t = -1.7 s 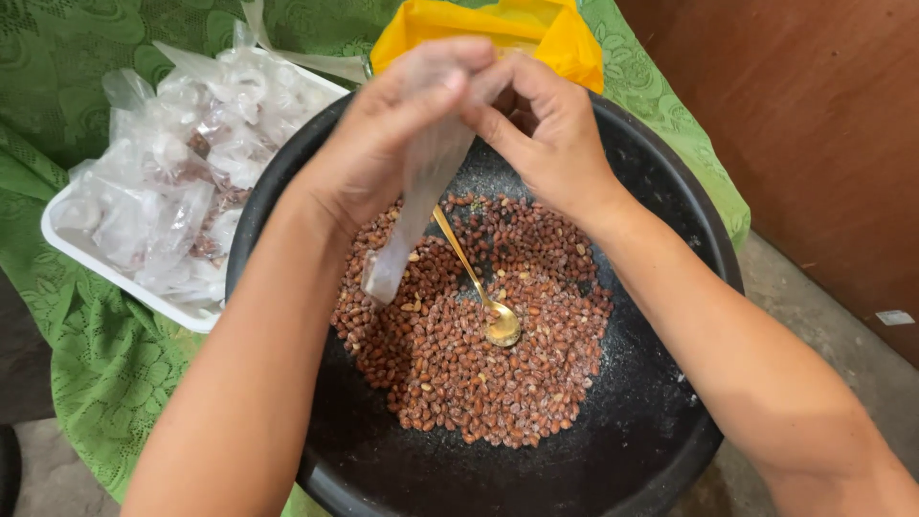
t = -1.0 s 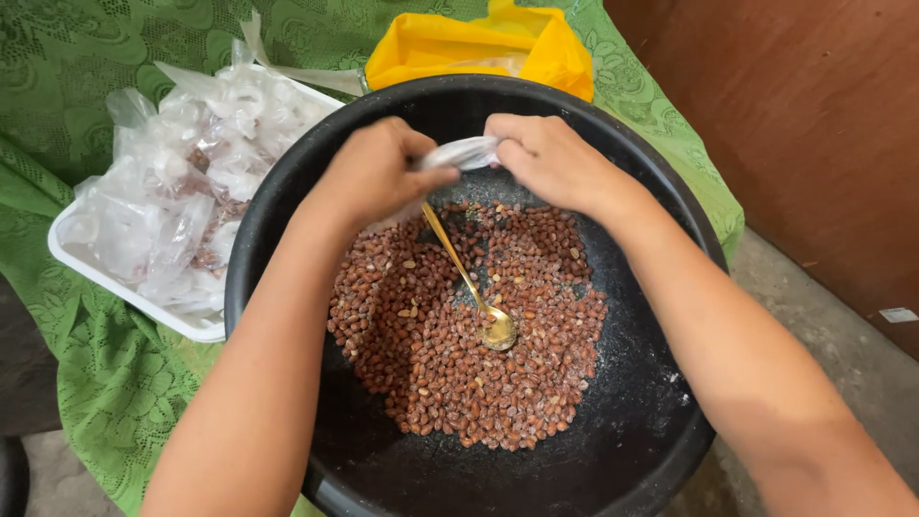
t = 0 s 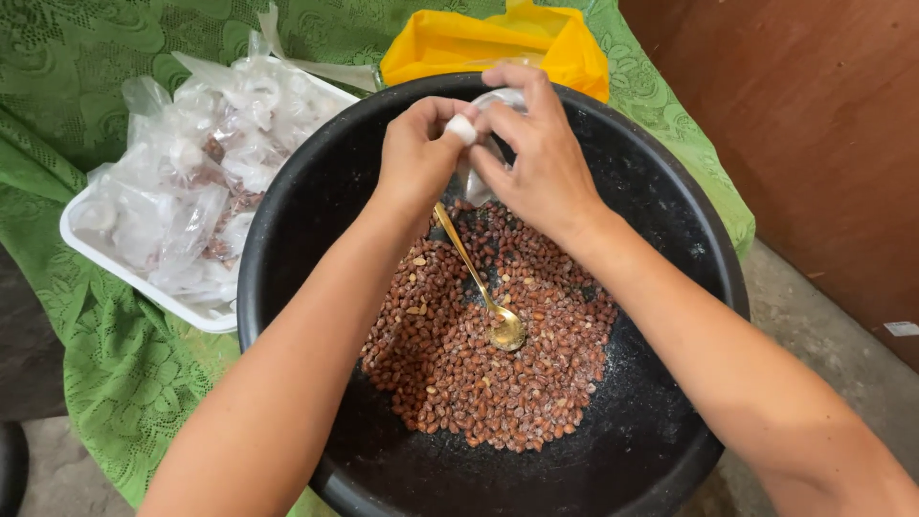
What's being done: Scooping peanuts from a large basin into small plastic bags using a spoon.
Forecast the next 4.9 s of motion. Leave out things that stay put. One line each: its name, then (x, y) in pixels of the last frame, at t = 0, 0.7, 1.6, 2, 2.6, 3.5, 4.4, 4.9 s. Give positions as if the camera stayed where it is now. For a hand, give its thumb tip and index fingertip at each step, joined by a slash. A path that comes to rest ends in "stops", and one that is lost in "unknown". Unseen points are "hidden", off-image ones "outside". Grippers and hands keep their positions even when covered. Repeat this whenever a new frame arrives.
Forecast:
small knotted plastic bag of peanuts: (478, 144) (238, 68) (260, 164) hidden hidden hidden hidden hidden
narrow clear plastic bag: hidden hidden (487, 36) (487, 25) (568, 234) (535, 230) (535, 230) (490, 199)
narrow clear plastic bag: hidden hidden (489, 38) (489, 29) (397, 244) (425, 282) stops
narrow clear plastic bag: hidden hidden (484, 33) (484, 21) (383, 216) (373, 234) stops
narrow clear plastic bag: hidden hidden (492, 41) (492, 32) (523, 208) (539, 106) (511, 57) (516, 59)
left hand: (474, 122)/(479, 116) (241, 40)/(203, 72) (257, 181)/(255, 186) (406, 114)/(361, 6) (409, 174)/(406, 172) (435, 134)/(434, 142) (446, 127)/(440, 125) (510, 230)/(514, 180)
right hand: (472, 144)/(484, 143) (502, 83)/(503, 85) (537, 26)/(524, 25) (523, 6)/(494, 3) (518, 191)/(521, 188) (558, 102)/(555, 82) (516, 26)/(511, 22) (523, 226)/(517, 224)

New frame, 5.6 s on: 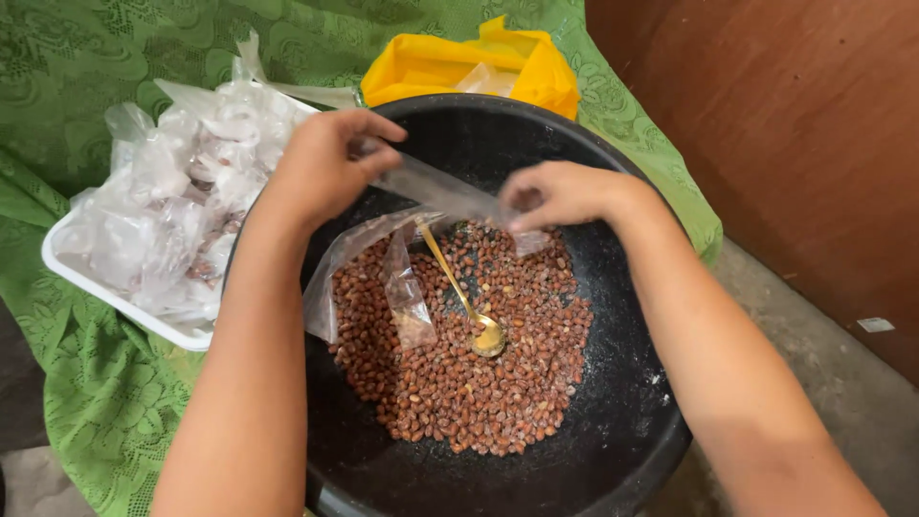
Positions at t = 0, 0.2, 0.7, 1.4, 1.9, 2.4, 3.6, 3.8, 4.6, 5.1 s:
gold long-handled spoon: (462, 297) (462, 297) (462, 297) (521, 188) (468, 242) (536, 125) (537, 120) stops
narrow clear plastic bag: (445, 191) (470, 207) (406, 151) (393, 171) (403, 186) (415, 192) (435, 211) stops
narrow clear plastic bag: (406, 292) (406, 292) (406, 292) (491, 153) (506, 211) stops
left hand: (396, 162)/(405, 137) (463, 185)/(459, 135) (398, 83)/(397, 100) (414, 138)/(399, 169) (419, 159)/(414, 175) (424, 152)/(436, 187) (455, 188)/(458, 150) (454, 197)/(460, 153) (463, 189)/(467, 169) (466, 187)/(472, 148)
right hand: (504, 233)/(500, 211) (449, 185)/(445, 185) (459, 254)/(460, 249) (522, 131)/(519, 156) (458, 206)/(463, 224) (578, 63)/(561, 89) (592, 55)/(580, 76) (595, 59)/(582, 74) (591, 54)/(581, 73) (591, 47)/(579, 71)

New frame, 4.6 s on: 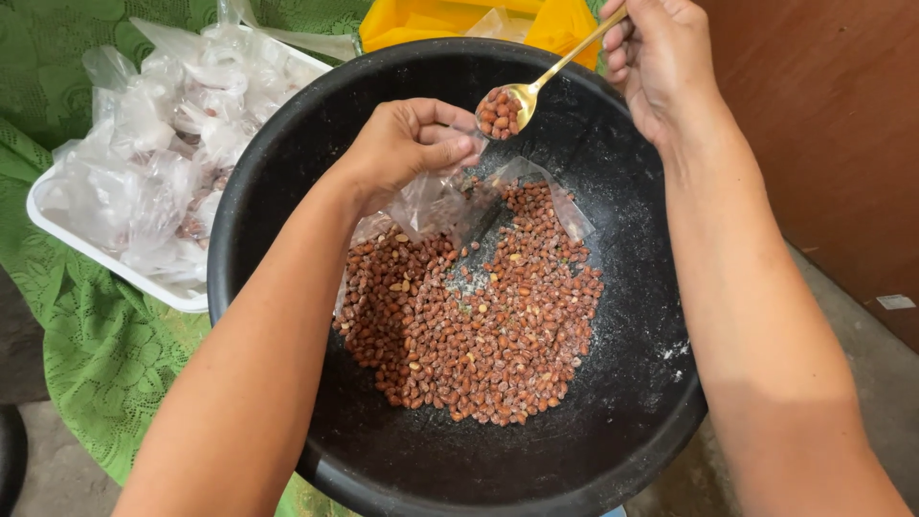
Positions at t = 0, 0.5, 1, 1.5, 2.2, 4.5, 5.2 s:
gold long-handled spoon: (553, 70) (550, 68) (543, 78) (555, 68) (564, 60) (537, 35) (495, 58)
narrow clear plastic bag: (445, 180) (444, 177) (441, 182) (430, 157) (436, 146) (459, 151) (457, 146)
left hand: (471, 149)/(476, 127) (475, 146)/(482, 103) (466, 144)/(469, 154) (449, 87)/(452, 151) (451, 88)/(445, 141) (474, 127)/(478, 83) (478, 109)/(481, 65)
right hand: outside/(608, 16) outside/(607, 12) outside/(591, 22) outside/(614, 12) outside/(652, 9) outside/(586, 16) (486, 76)/(487, 77)

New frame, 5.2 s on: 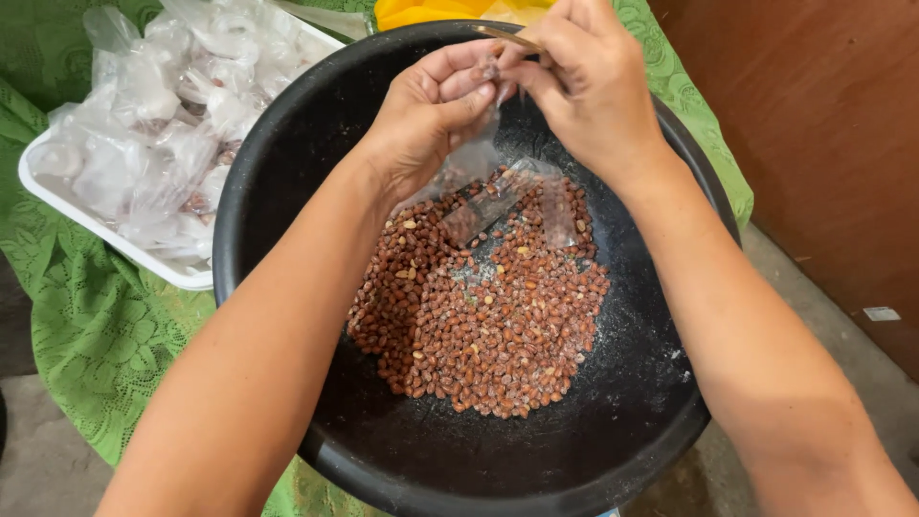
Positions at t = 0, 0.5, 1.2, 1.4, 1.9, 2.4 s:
gold long-handled spoon: (524, 42) (542, 24) (484, 151) (501, 138) (497, 212) (541, 99)
narrow clear plastic bag: (475, 132) (479, 120) (400, 94) (400, 98) (424, 126) (431, 135)
narrow clear plastic bag: (520, 178) (520, 178) (520, 178) (504, 183) (491, 199) (491, 199)
left hand: (499, 95)/(504, 50) (510, 81)/(531, 74) (413, 54)/(406, 78) (411, 43)/(413, 95) (443, 74)/(434, 115) (440, 60)/(443, 130)
right hand: (511, 60)/(513, 61) (522, 45)/(529, 41) (504, 107)/(488, 132) (524, 78)/(508, 106) (487, 163)/(486, 186) (599, 13)/(591, 29)

